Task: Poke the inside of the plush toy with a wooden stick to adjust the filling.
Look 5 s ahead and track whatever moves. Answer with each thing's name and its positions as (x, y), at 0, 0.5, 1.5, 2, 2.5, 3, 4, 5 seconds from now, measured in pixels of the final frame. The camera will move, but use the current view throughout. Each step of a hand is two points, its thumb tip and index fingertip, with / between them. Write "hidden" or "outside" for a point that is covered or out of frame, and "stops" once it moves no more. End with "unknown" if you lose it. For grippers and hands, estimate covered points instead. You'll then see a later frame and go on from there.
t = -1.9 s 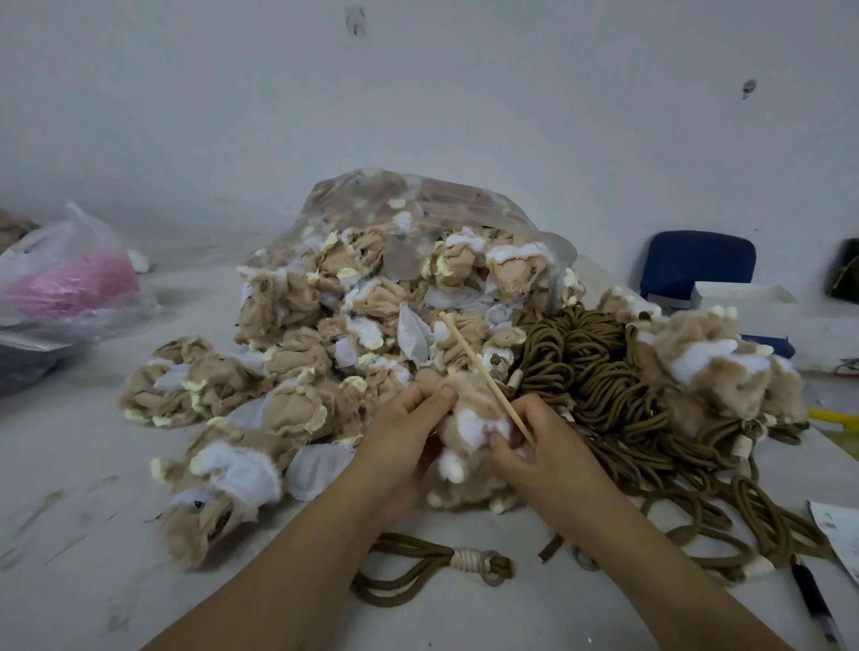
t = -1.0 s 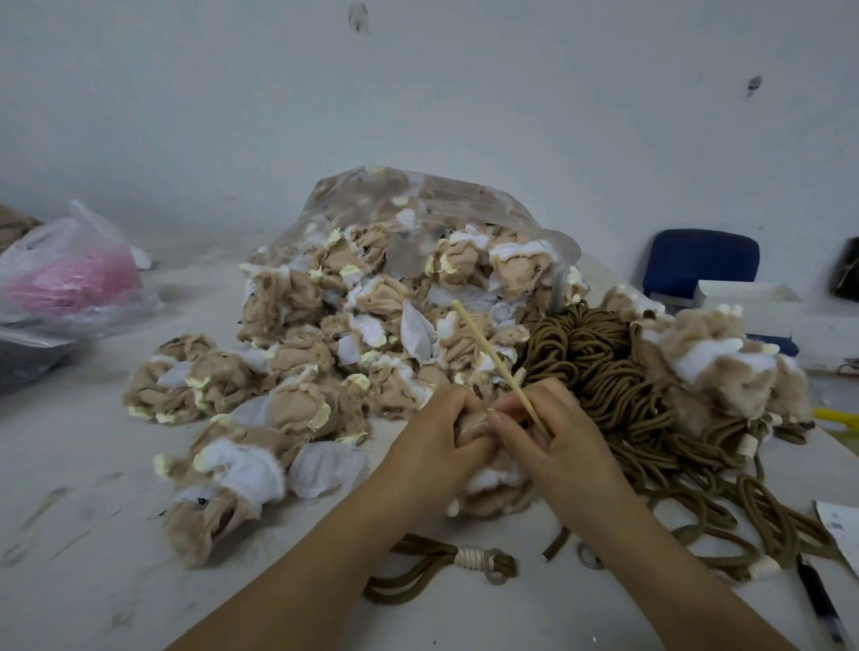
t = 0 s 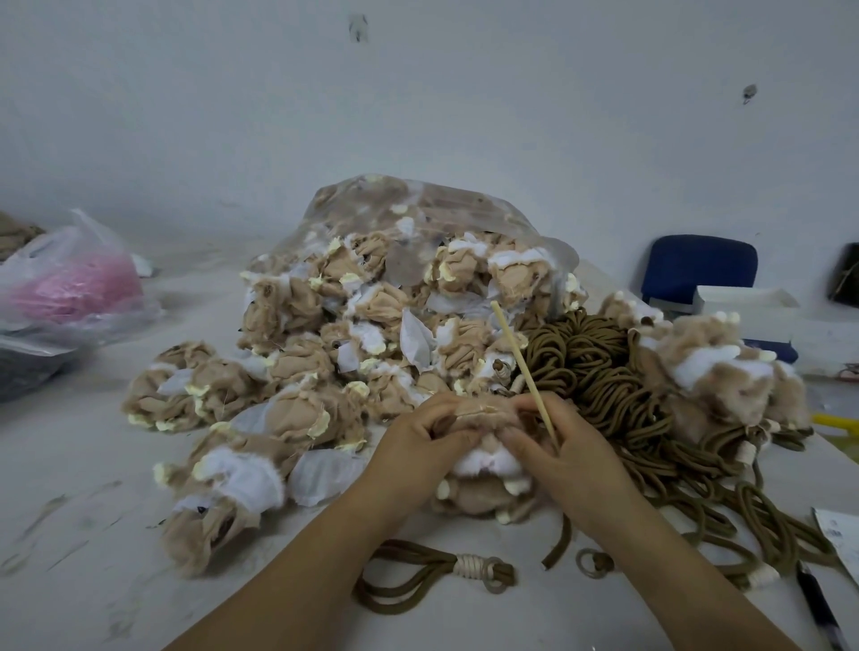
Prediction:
tan and white plush hamster: (486, 459) (488, 462) (487, 462) (482, 448) (484, 450) (485, 441) (492, 443) (487, 456)
thin wooden stick: (525, 373) (541, 359) (537, 354) (543, 362) (551, 365) (551, 367) (549, 354) (572, 342)
left hand: (479, 424)/(499, 412) (487, 413)/(496, 392) (470, 416)/(477, 415) (463, 409)/(471, 402) (455, 411)/(469, 401) (443, 398)/(452, 399) (456, 404)/(470, 393) (467, 408)/(482, 419)
right hand: (497, 428)/(500, 413) (503, 416)/(516, 412) (515, 408)/(519, 410) (524, 411)/(526, 411) (522, 412)/(527, 419) (527, 409)/(531, 414) (521, 408)/(525, 386) (550, 387)/(546, 396)

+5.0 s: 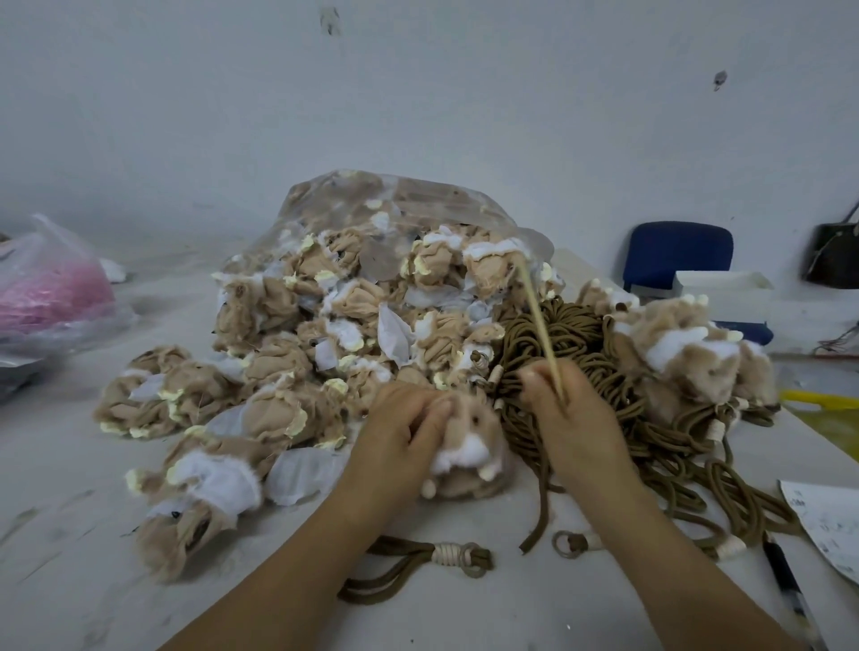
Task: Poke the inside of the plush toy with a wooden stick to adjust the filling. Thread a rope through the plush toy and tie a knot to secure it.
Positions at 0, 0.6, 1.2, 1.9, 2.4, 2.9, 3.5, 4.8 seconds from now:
tan and white plush hamster: (463, 446) (399, 409) (441, 418) (454, 429) (459, 458) (447, 458) (449, 467) (457, 471)
thin wooden stick: (541, 329) (495, 483) (495, 483) (495, 483) hidden hidden hidden hidden
olive rope loop with white wrap and ring: (413, 561) (413, 561) (454, 455) (488, 421) (486, 415) (489, 416) (480, 421) (470, 406)
left hand: (442, 399)/(457, 410) (372, 367)/(378, 384) (431, 391)/(428, 402) (447, 398)/(445, 407) (480, 409)/(465, 416) (442, 383)/(450, 403) (458, 395)/(463, 412) (452, 393)/(461, 415)
right hand: (522, 374)/(518, 384) (448, 459)/(449, 445) (456, 426)/(473, 424) (479, 403)/(467, 389) (474, 412)/(471, 398) (474, 412)/(464, 402) (451, 422)/(451, 400) (456, 416)/(461, 389)

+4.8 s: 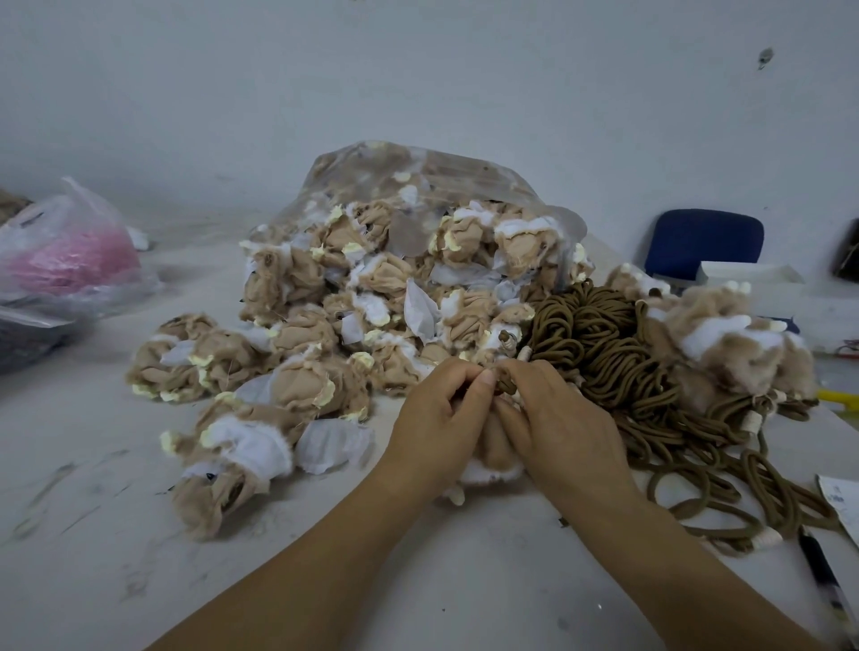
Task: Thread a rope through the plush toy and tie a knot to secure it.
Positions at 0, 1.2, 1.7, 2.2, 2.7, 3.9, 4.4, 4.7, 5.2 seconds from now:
tan and white plush hamster: (489, 450) (491, 460) (495, 464) (479, 461) (485, 450) (503, 444) (510, 444) stops
olive rope loop with white wrap and ring: (505, 385) (512, 392) (521, 398) (500, 390) (468, 379) hidden hidden hidden hidden
left hand: (486, 372)/(495, 394) (500, 387)/(499, 389) (497, 392)/(492, 391) (455, 367)/(447, 367) (441, 352)/(448, 353) (494, 394)/(484, 391) (490, 400)/(484, 399) (491, 397)/(480, 397) (494, 393)/(479, 393)
right hand: (491, 395)/(493, 369) (501, 402)/(491, 361) (500, 400)/(486, 355) (475, 441)/(494, 435) (496, 415)/(503, 417) (519, 395)/(499, 401) (516, 393)/(501, 408) (519, 395)/(504, 398) (507, 399)/(503, 392)

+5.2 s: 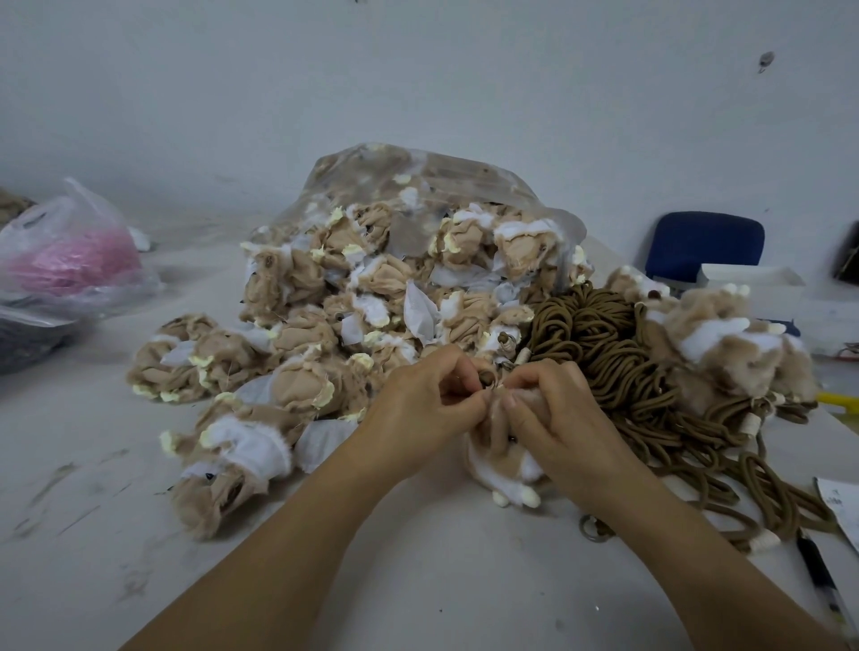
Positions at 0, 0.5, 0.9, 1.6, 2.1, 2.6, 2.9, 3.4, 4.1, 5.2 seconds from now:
left hand: (492, 393)/(477, 393) (483, 395)/(470, 394) (477, 396)/(465, 392) (481, 404)/(471, 402) (484, 411)/(474, 409) (481, 409)/(474, 403) (485, 410)/(476, 405) (496, 413)/(483, 402) (479, 403)/(469, 397) (478, 406)/(467, 400)
right hand: (505, 399)/(501, 392) (499, 406)/(498, 400) (489, 408)/(495, 391) (493, 410)/(486, 420) (501, 405)/(492, 413) (504, 404)/(496, 414) (495, 408)/(490, 421) (498, 409)/(495, 423) (496, 417)/(493, 390) (502, 411)/(491, 391)

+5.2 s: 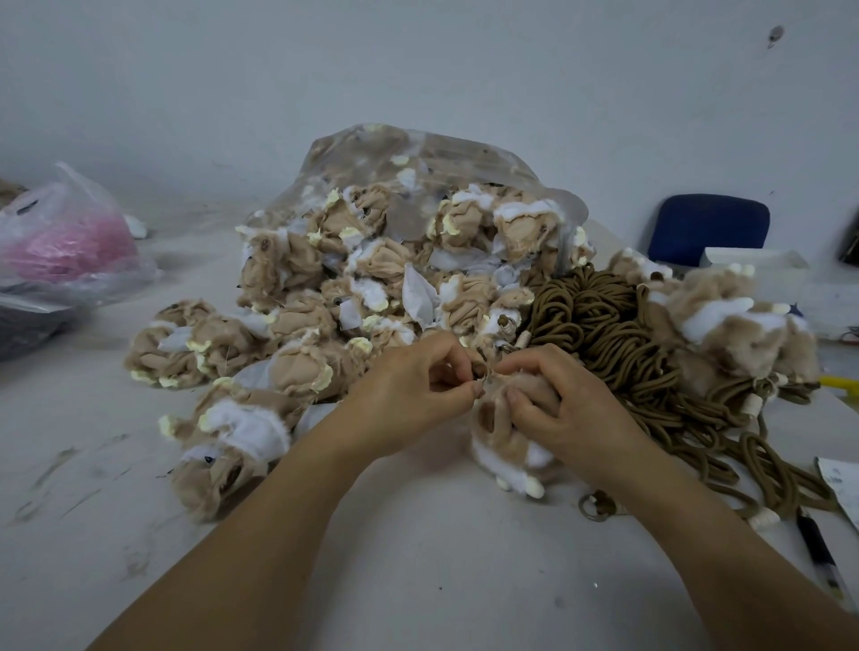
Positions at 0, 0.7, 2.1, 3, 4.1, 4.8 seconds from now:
tan and white plush hamster: (513, 432) (510, 432) (500, 436) (506, 437) (495, 419) (494, 404)
left hand: (478, 388)/(466, 382) (477, 386)/(469, 380) (474, 385)/(469, 376) (476, 394)/(473, 385) (451, 340)/(466, 337) (498, 356)/(482, 329)
right hand: (502, 393)/(490, 372) (499, 388)/(492, 373) (484, 392)/(489, 391) (495, 387)/(497, 387) (485, 386)/(484, 355) (516, 363)/(520, 389)

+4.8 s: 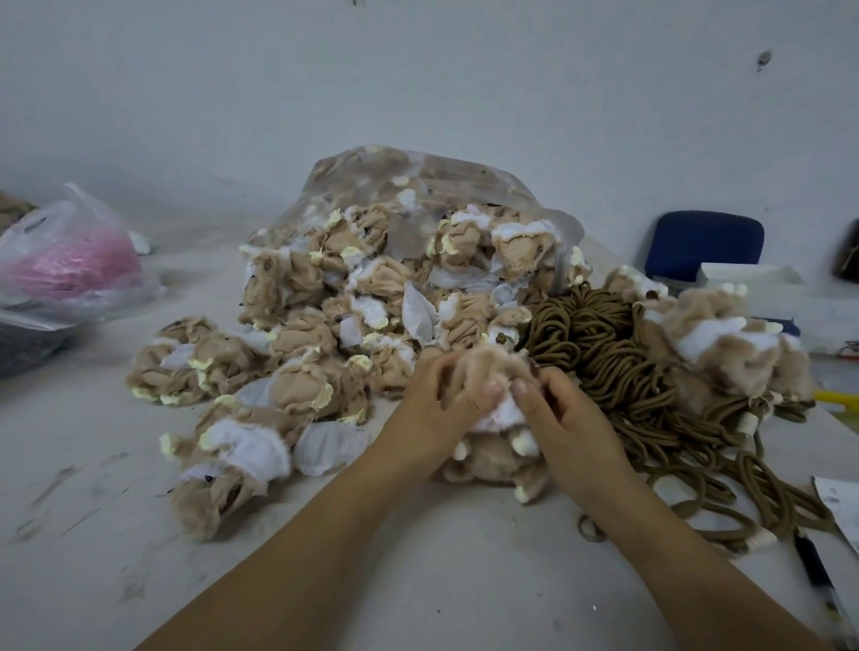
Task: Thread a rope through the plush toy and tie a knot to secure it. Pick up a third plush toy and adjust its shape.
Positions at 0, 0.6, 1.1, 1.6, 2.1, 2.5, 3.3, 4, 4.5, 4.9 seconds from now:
tan and white plush hamster: (493, 423) (494, 427) (523, 425) (533, 419) (485, 377) (599, 324) (736, 387) stops
thin wooden stick: hidden hidden hidden hidden hidden (540, 442) (511, 431) (539, 455) (562, 475) (562, 475)
olive rope loop with white wrap and ring: hidden hidden hidden hidden hidden (512, 400) (577, 361) (577, 361) (577, 361) (595, 354)
left hand: (496, 377)/(481, 349) (463, 359)/(494, 371) (516, 380)/(522, 377) (505, 398)/(503, 419) (463, 370)/(467, 373) (424, 355)/(443, 379) (440, 412)/(432, 378) (482, 354)/(478, 348) (562, 357)/(559, 363) (554, 325)/(564, 329)
right hand: (514, 383)/(518, 408) (526, 371)/(497, 368) (564, 349)/(526, 357) (586, 342)/(537, 348) (478, 414)/(473, 381) (615, 321)/(579, 322) (512, 421)/(511, 415) (510, 420)/(508, 425) (553, 387)/(540, 402) (648, 320)/(617, 328)

